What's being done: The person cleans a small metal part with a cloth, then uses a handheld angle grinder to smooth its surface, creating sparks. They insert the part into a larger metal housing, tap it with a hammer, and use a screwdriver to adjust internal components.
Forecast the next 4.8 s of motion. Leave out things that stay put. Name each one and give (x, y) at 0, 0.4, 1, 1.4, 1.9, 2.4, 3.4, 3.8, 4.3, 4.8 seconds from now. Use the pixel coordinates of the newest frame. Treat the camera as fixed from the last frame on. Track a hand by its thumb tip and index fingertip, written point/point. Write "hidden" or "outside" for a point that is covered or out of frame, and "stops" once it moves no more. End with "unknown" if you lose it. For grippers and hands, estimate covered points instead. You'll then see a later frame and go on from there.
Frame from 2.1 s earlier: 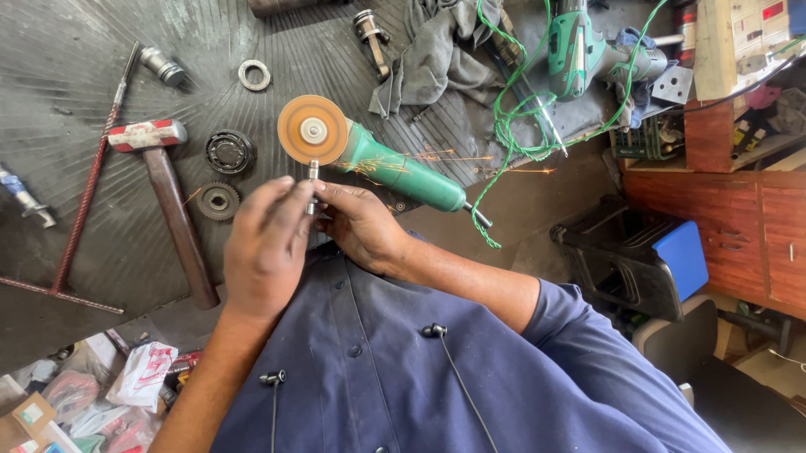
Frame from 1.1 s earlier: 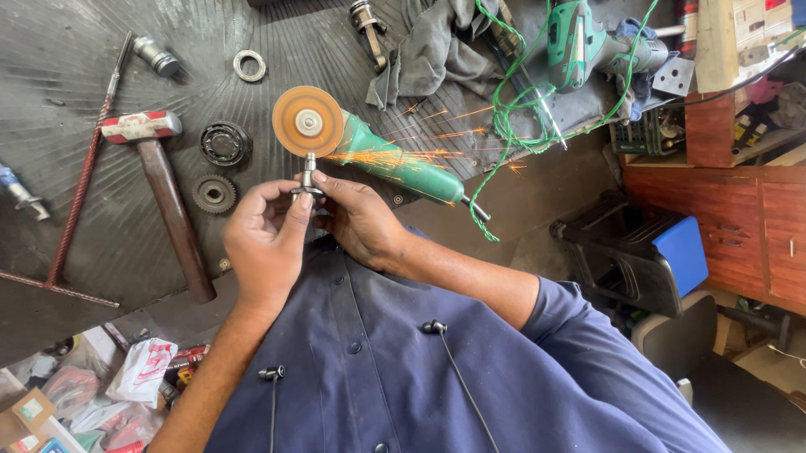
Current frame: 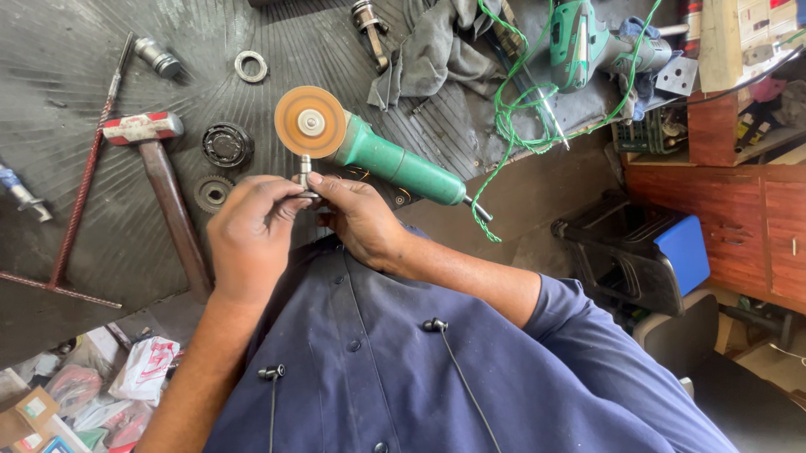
small steel gear shaft: (306, 185) (307, 182) (312, 187) (306, 186) (306, 196) (308, 178) (306, 217) (320, 227) (319, 229) (322, 215)
left hand: (305, 196)/(294, 185) (300, 192)/(295, 185) (300, 199)/(294, 184) (299, 193)/(292, 188) (300, 212)/(285, 193) (307, 197)/(300, 182) (294, 226)/(292, 217) (315, 245)/(316, 207) (309, 250)/(307, 209) (309, 233)/(306, 198)
right hand: (319, 177)/(302, 188) (322, 175)/(296, 181) (317, 178)/(299, 186) (320, 176)/(295, 183) (316, 189)/(297, 194) (321, 175)/(304, 184) (320, 223)/(308, 205) (333, 239)/(325, 214) (437, 148)/(432, 120) (406, 106)/(405, 63)

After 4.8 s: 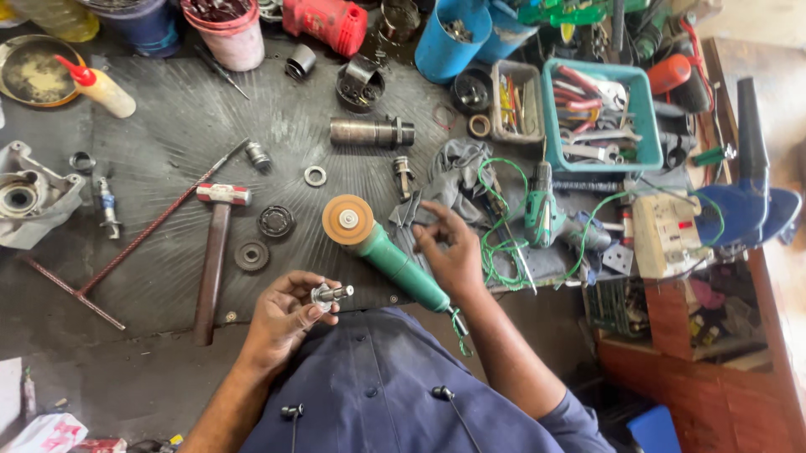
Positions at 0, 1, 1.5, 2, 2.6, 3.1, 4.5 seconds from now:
small steel gear shaft: (330, 294) (242, 345) (216, 335) (203, 317) (324, 333) (367, 305) (355, 318)
gray metal bearing housing plate: hidden outside (299, 4) (338, 15) (451, 331) (394, 312) (385, 317)
left hand: (316, 305)/(321, 279) (232, 363)/(230, 336) (205, 354)/(203, 325) (190, 331)/(195, 301) (309, 354)/(313, 305) (363, 326)/(356, 293) (341, 335)/(347, 312)
right hand: (415, 231)/(421, 204) (334, 2)/outside (289, 17)/(298, 24) (372, 20)/(390, 19) (478, 348)/(434, 283) (425, 316)/(387, 287) (425, 306)/(375, 289)

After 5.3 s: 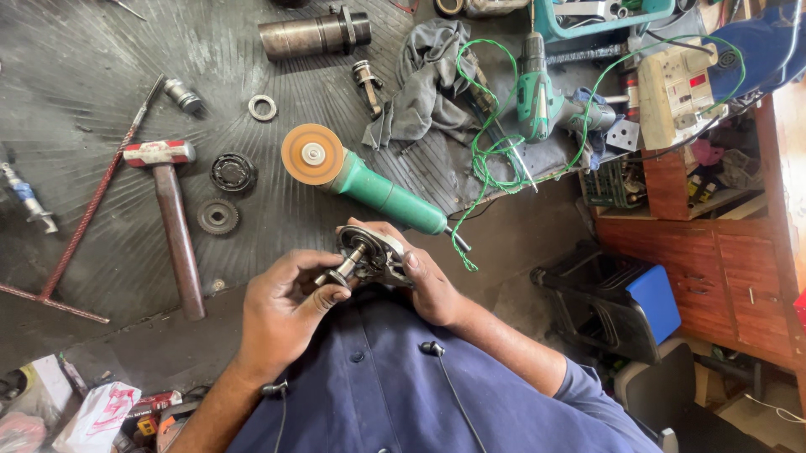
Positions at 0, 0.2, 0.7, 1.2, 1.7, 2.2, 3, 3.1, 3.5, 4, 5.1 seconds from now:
small steel gear shaft: (344, 269) (345, 274) (346, 271) (350, 269) (322, 238) (303, 220) (293, 202) (294, 203) (295, 205) (297, 209) (302, 208)
gray metal bearing housing plate: (374, 255) (373, 258) (371, 258) (374, 256) (440, 176) (452, 136) stops
left hand: (345, 289)/(342, 259) (347, 291)/(349, 264) (342, 283)/(348, 261) (347, 283)/(353, 259) (321, 269)/(326, 248) (305, 235)/(292, 220) (288, 219)/(284, 205) (288, 219)/(282, 204) (291, 216)/(282, 203) (291, 220)/(286, 210) (302, 223)/(289, 204)
right hand: (408, 254)/(352, 224) (405, 261)/(352, 225) (402, 260)/(353, 225) (402, 262)/(357, 223) (432, 196)/(455, 142) (350, 233)/(334, 218) (307, 206)/(287, 206) (308, 206)/(288, 205) (310, 208)/(289, 208) (314, 207)/(291, 206) (317, 210)/(295, 212)

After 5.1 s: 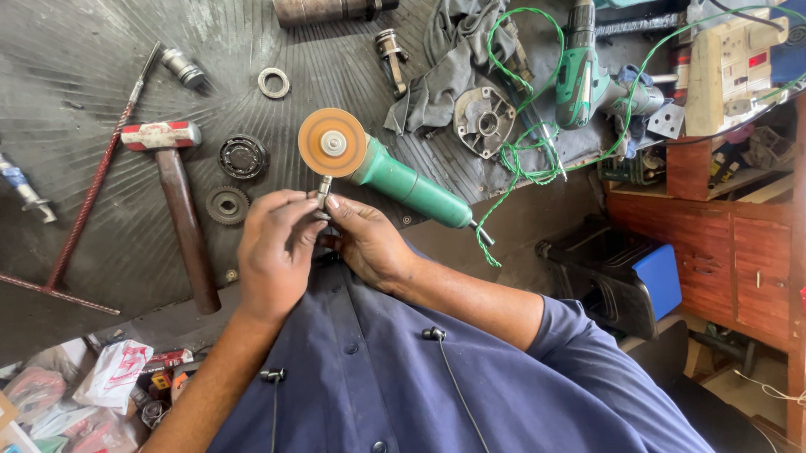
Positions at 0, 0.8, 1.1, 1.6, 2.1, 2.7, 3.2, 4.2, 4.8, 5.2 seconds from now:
left hand: (322, 220)/(309, 202) (316, 211)/(314, 203) (314, 210)/(313, 204) (316, 212)/(309, 206) (317, 211)/(309, 204) (319, 218)/(327, 204) (311, 209)/(312, 204) (314, 219)/(309, 209) (314, 220)/(320, 203) (321, 216)/(314, 200)

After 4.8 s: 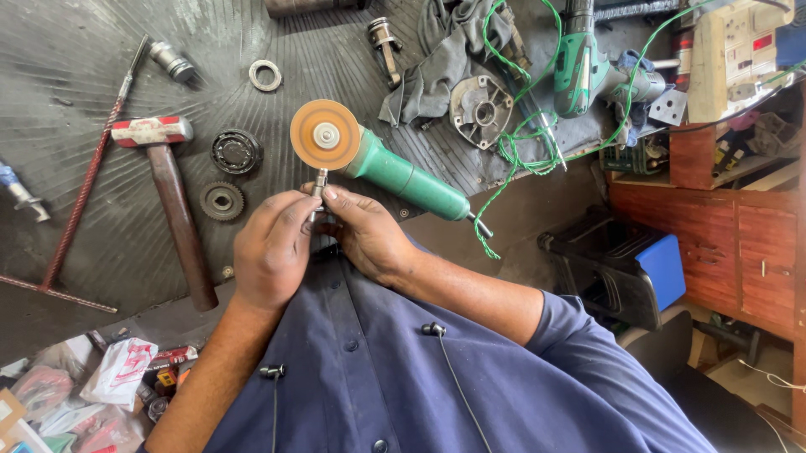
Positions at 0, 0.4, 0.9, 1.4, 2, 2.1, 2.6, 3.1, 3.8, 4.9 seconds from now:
left hand: (308, 214)/(313, 196) (316, 209)/(308, 194) (317, 212)/(307, 200) (325, 214)/(316, 197) (317, 207)/(309, 199) (319, 207)/(313, 196) (327, 211)/(321, 199) (319, 209)/(317, 202) (318, 202)/(312, 198) (306, 215)/(320, 198)

